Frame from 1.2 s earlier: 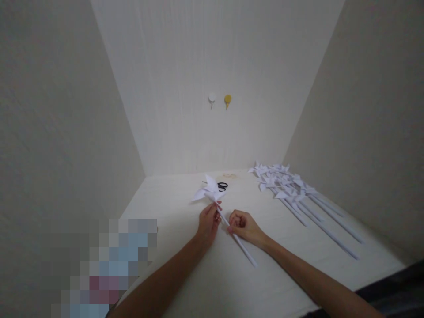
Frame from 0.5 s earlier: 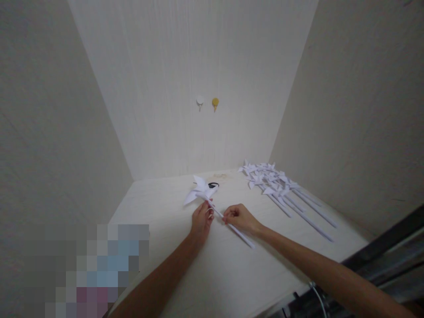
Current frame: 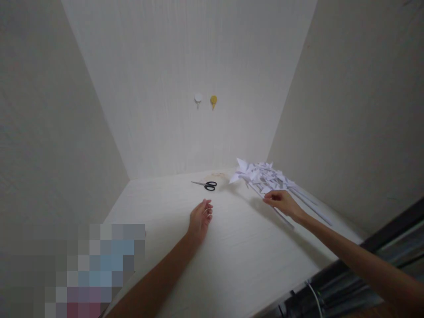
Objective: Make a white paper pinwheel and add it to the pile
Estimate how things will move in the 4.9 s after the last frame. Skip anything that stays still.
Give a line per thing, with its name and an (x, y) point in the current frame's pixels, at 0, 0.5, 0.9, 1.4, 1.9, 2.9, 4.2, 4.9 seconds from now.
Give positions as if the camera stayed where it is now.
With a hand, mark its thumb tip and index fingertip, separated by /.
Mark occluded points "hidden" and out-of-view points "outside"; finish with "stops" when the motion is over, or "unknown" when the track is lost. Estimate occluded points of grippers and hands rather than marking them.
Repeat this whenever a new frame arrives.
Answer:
white paper pinwheel: (252, 183) (259, 193) (260, 194) (260, 194) (260, 193) (258, 196) stops
black-handled scissors: (207, 185) (207, 185) (207, 185) (207, 185) (207, 185) (205, 185) (198, 183) (197, 183)
left hand: (206, 201)/(209, 202) (210, 204)/(211, 204) (210, 205)/(211, 204) (211, 205)/(211, 205) (212, 205)/(212, 206) (219, 212)/(217, 216) (220, 214)/(220, 216) (219, 211)/(217, 220)
right hand: (263, 199)/(264, 203) (275, 210)/(275, 216) (277, 210)/(275, 216) (276, 208)/(275, 212) (276, 205)/(276, 211) (214, 186)/(213, 187) (207, 183)/(204, 183) (202, 181)/(204, 183)

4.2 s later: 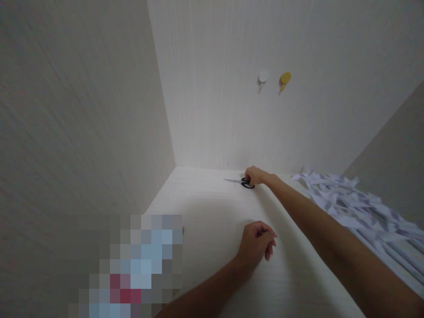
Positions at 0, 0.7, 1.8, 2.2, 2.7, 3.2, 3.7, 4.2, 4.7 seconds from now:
left hand: (275, 235)/(274, 238) (273, 230)/(269, 241) (274, 234)/(261, 246) (274, 234)/(262, 247) (207, 308)/outside outside/(123, 298) outside/(128, 285) (131, 317)/(132, 291) (132, 317)/(135, 290)
right hand: (252, 184)/(247, 183) (247, 181)/(248, 182) (262, 252)/(260, 259) (263, 253)/(261, 258) (264, 256)/(271, 270) (264, 258)/(274, 272) stops

